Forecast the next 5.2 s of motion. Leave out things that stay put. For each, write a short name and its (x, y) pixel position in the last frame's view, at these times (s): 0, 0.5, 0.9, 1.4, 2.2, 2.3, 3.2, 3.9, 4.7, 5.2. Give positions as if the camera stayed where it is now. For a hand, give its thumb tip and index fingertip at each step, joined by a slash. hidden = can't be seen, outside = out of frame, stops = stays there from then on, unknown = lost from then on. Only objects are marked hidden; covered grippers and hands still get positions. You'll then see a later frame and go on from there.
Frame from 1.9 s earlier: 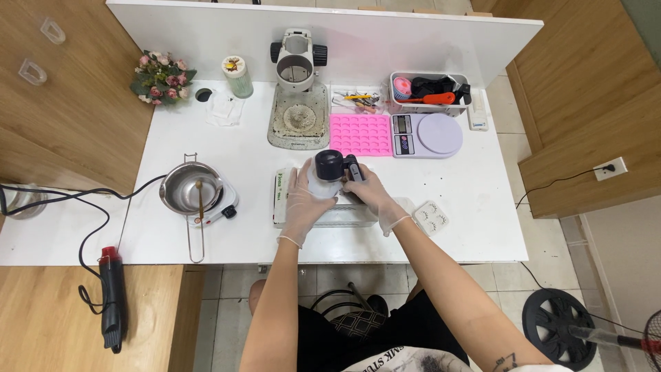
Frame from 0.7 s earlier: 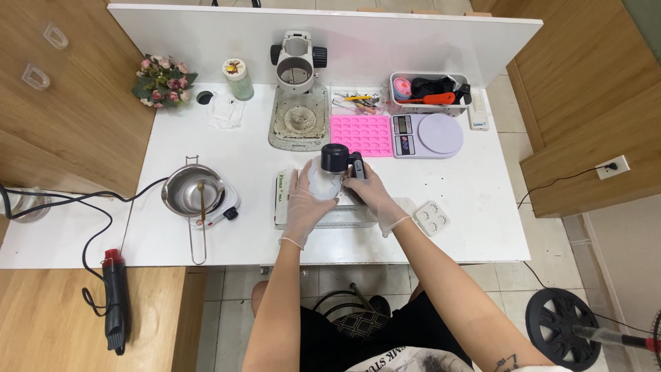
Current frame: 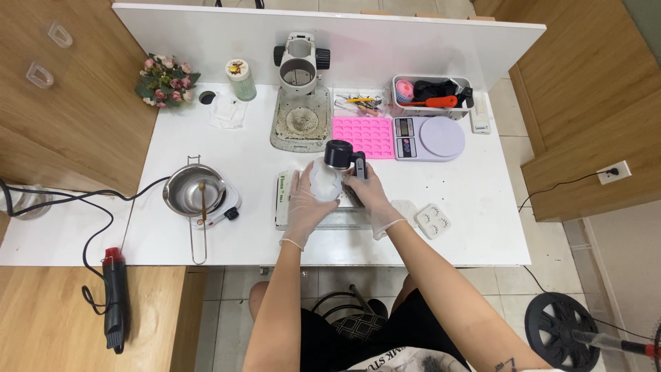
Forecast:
black handheld UV lamp: (345, 156) (339, 165) (346, 158) (340, 166) stops
right hand: (346, 179)/(350, 171) (342, 185)/(347, 172) (348, 183)/(351, 172) (346, 188)/(349, 171) stops

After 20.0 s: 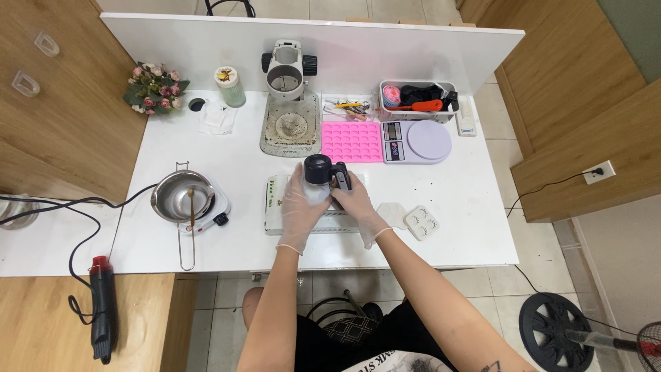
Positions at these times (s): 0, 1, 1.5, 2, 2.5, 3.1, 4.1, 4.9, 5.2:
black handheld UV lamp: (325, 170) (326, 170) (326, 169) (326, 169) (325, 167) (331, 167) (336, 160) stops
left hand: (332, 197)/(297, 163) (332, 197)/(297, 163) (330, 197)/(296, 162) (331, 196)/(296, 162) (331, 197)/(295, 160) (336, 198)/(302, 160) (335, 188)/(314, 159) stops
right hand: (333, 191)/(336, 179) (334, 190)/(337, 179) (334, 190)/(336, 178) (333, 189)/(336, 178) (332, 188)/(336, 175) (335, 187)/(338, 179) (339, 181)/(339, 173) (341, 182)/(338, 178) (345, 181)/(340, 178)

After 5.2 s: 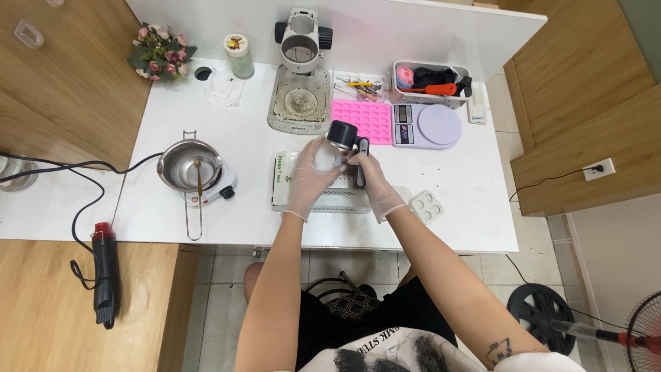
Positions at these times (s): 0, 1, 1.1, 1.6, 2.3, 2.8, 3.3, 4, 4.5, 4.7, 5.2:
black handheld UV lamp: (348, 139) (357, 138) (357, 138) (355, 139) (355, 138) (354, 139) (355, 142) (354, 134) (338, 138) (337, 141) (335, 144)
translucent white silicone mold: (328, 156) (319, 157) (320, 156) (323, 158) (320, 156) (319, 155) (321, 158) (324, 156) (329, 174) (329, 174) hidden
left hand: (343, 168)/(321, 135) (338, 174)/(325, 133) (340, 176)/(329, 134) (345, 173)/(329, 138) (338, 181)/(330, 152) (338, 178)/(328, 150) (337, 175)/(328, 143) (356, 167)/(330, 139) (322, 127)/(334, 128) (346, 140)/(334, 130) (348, 145)/(330, 138)
right hand: (353, 159)/(348, 156) (360, 157)/(348, 160) (360, 156)/(348, 159) (358, 157)/(347, 159) (357, 158)/(347, 158) (356, 160)/(349, 157) (356, 163)/(351, 159) (345, 156)/(352, 145) (343, 162)/(345, 144) (342, 166)/(346, 144) (342, 170)/(343, 161)

